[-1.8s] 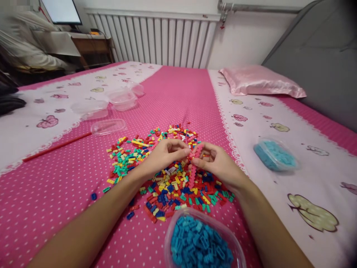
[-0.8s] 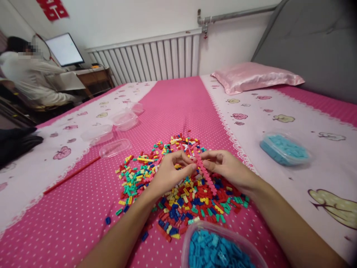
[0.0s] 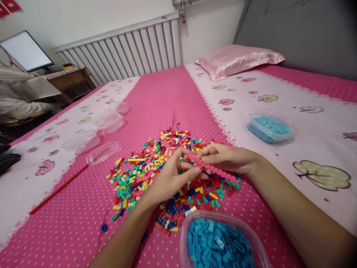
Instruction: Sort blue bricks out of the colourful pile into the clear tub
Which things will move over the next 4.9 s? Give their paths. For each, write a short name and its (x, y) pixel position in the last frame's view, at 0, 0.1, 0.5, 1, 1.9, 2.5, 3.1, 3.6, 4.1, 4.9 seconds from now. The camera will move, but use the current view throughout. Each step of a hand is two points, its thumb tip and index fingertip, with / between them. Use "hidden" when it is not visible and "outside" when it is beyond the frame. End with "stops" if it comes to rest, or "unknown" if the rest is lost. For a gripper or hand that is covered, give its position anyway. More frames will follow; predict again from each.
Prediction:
pink toy brick strip: (212, 168) (209, 167) (194, 149) (185, 144) (189, 148) (189, 152) (186, 151) (186, 152) (186, 154) (185, 155)
left hand: (203, 169)/(194, 159) (201, 166)/(195, 151) (190, 153)/(185, 149) (186, 150)/(180, 146) (183, 151)/(185, 144) (192, 159)/(184, 152) (189, 155)/(186, 152) (186, 154)/(186, 154) (189, 157)/(185, 157) (188, 159)/(184, 160)
right hand: (201, 162)/(199, 169) (198, 162)/(194, 166) (201, 136)/(195, 144) (175, 162)/(180, 149) (189, 153)/(191, 138) (190, 146)/(194, 136) (190, 146)/(192, 141) (190, 145)/(192, 142) (189, 147)/(193, 143) (187, 148)/(193, 144)

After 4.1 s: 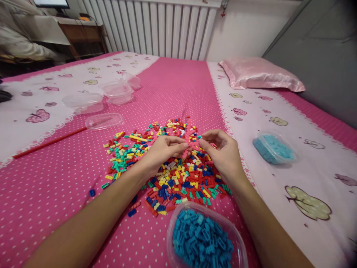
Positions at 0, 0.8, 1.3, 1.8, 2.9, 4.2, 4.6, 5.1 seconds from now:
pink toy brick strip: (193, 145) (192, 146) (193, 146) (192, 145) (190, 135) (199, 142) (202, 144) (200, 145)
left hand: (196, 148)/(191, 148) (195, 151)/(189, 150) (194, 149)/(189, 151) (189, 146)/(190, 149) (185, 144)/(186, 146) (188, 146)/(188, 145) (190, 151)/(188, 153) (189, 153)/(189, 147)
right hand: (198, 139)/(203, 137) (197, 140)/(203, 138) (196, 141)/(203, 138) (196, 140)/(202, 139) (190, 143)/(195, 144) (192, 141)/(193, 139) (191, 149)/(193, 144) (194, 144)/(192, 142)

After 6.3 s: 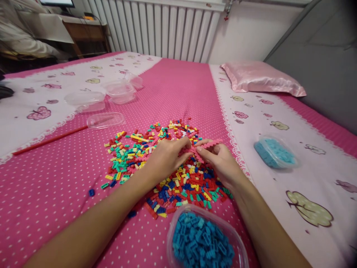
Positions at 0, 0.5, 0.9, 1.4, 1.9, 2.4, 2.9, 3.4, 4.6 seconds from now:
pink toy brick strip: (202, 147) (203, 148) (203, 149) (202, 148) (202, 146) (203, 146) (202, 145) (258, 153) (267, 212)
left hand: (191, 154)/(189, 150) (191, 156)/(190, 153) (192, 155)/(190, 153) (192, 154)/(194, 148) (193, 152)/(193, 149) (193, 153)/(193, 150) (193, 154)/(193, 151) (234, 161)/(231, 158) (248, 222)/(256, 201)
right hand: (194, 147)/(195, 146) (194, 152)/(195, 150) (193, 152)/(193, 150) (200, 144)/(198, 140) (198, 148)/(197, 144) (196, 150)/(198, 144) (193, 151)/(194, 145) (250, 159)/(243, 147) (267, 217)/(273, 187)

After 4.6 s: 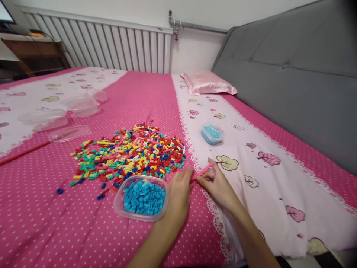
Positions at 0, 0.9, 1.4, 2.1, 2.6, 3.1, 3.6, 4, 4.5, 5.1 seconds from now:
pink toy brick strip: (201, 173) (194, 175) (193, 175) (193, 176) (193, 176) (193, 177) (191, 181) (195, 180) stops
left hand: (190, 184)/(194, 169) (182, 183)/(187, 174) (184, 182)/(189, 179) (183, 183)/(188, 183) (187, 184)/(189, 185) (186, 185)/(189, 186) (188, 184)/(190, 186) (189, 185)/(189, 183) (192, 183)/(193, 182) (193, 185)/(193, 186)
right hand: (196, 175)/(208, 159) (193, 178)/(189, 176) (191, 181)/(187, 178) (193, 181)/(189, 176) (196, 179)/(190, 178) (196, 179)/(190, 179) (195, 181)/(189, 181) (202, 183)/(196, 175) (200, 182)/(195, 179) (199, 185)/(195, 182)

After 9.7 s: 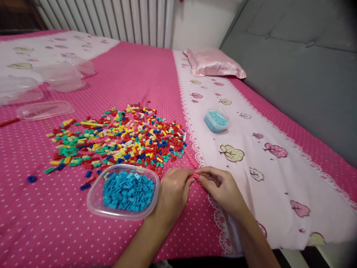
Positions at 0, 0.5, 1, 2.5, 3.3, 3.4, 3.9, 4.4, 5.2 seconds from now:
left hand: (192, 178)/(194, 176) (193, 178)/(195, 176) (191, 175)/(194, 175) (191, 174)/(196, 171) (190, 174)/(194, 171) (190, 173)/(194, 171) (192, 174)/(195, 172) (189, 173)/(193, 170) (191, 174)/(195, 166)
right hand: (198, 176)/(193, 173) (197, 177)/(193, 174) (196, 180)/(193, 172) (199, 175)/(193, 170) (199, 175)/(195, 167) (199, 176)/(194, 167) (200, 174)/(198, 163) (199, 176)/(197, 162) (200, 174)/(203, 161)

